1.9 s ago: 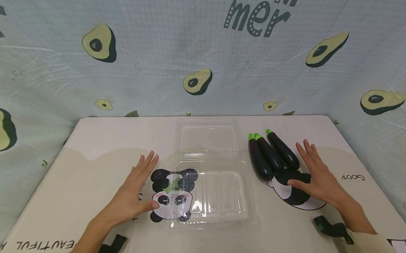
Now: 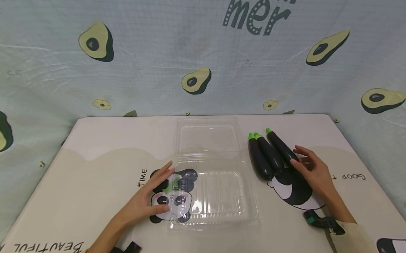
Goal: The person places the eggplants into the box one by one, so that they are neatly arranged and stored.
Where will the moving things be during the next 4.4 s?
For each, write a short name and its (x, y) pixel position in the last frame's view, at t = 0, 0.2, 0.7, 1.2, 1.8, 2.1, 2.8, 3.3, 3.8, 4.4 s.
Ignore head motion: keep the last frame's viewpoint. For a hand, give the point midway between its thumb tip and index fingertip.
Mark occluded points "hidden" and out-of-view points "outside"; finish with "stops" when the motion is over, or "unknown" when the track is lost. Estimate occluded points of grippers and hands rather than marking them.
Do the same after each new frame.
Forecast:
dark purple eggplant with green stem: (283, 149) (283, 149) (283, 149) (281, 149) (281, 148) (284, 144) (277, 143) (268, 145) (257, 149) (240, 154)
right hand: (291, 155) (290, 155) (287, 158) (286, 159) (289, 157) (292, 155) (288, 154) (280, 157) (271, 159) (256, 161)

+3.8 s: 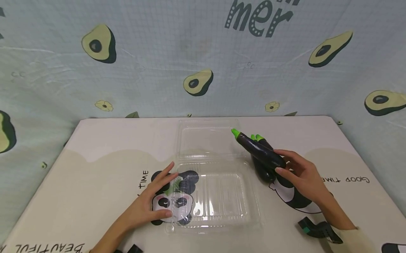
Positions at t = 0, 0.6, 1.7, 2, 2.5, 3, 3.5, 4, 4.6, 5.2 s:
dark purple eggplant with green stem: (259, 150) (242, 156) (219, 172) (218, 175) (215, 177) stops
right hand: (273, 161) (259, 163) (235, 175) (234, 178) (231, 178) stops

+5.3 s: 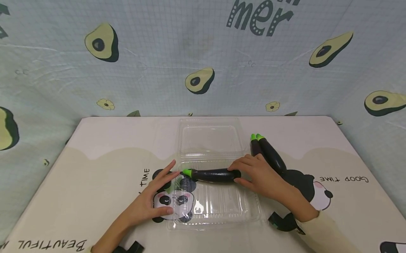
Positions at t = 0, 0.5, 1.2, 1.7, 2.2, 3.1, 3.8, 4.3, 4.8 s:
right hand: (229, 177) (230, 177) (241, 166) (257, 158) (273, 153) (274, 156) (272, 162) stops

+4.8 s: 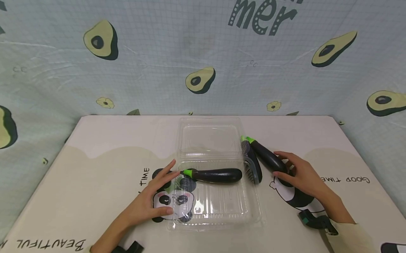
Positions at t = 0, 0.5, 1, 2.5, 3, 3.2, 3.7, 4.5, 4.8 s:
dark purple eggplant with green stem: (267, 155) (269, 153) (270, 152) (254, 155) (241, 165) (236, 167) (230, 174) (217, 183) (213, 183)
right hand: (272, 164) (274, 161) (275, 161) (265, 166) (253, 173) (248, 174) (242, 178) (230, 187) (225, 187)

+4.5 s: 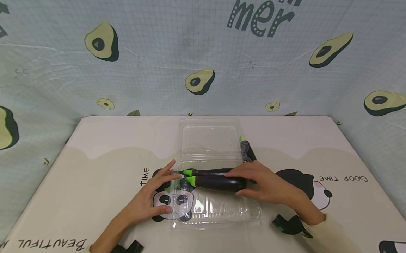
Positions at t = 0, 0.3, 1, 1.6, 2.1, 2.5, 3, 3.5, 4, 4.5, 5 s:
dark purple eggplant with green stem: (217, 183) (213, 183) (206, 182) (206, 182) (206, 183) stops
right hand: (229, 187) (225, 187) (217, 185) (216, 184) (216, 186) (216, 188) (216, 187) (218, 185) (231, 176) (247, 166) (248, 166)

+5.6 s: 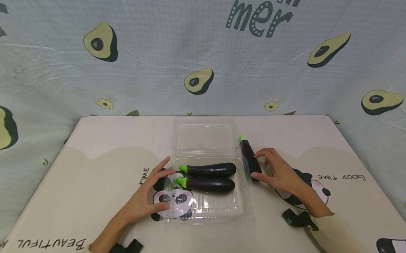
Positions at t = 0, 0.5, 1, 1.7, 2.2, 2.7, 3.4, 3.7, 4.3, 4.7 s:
dark purple eggplant with green stem: (251, 159) (252, 157) (254, 155) (256, 153) (260, 150) (269, 140) (262, 137) (252, 143) (236, 157) (225, 173)
right hand: (251, 166) (253, 167) (258, 159) (257, 157) (262, 154) (274, 146) (270, 146) (262, 150) (247, 163) (236, 176)

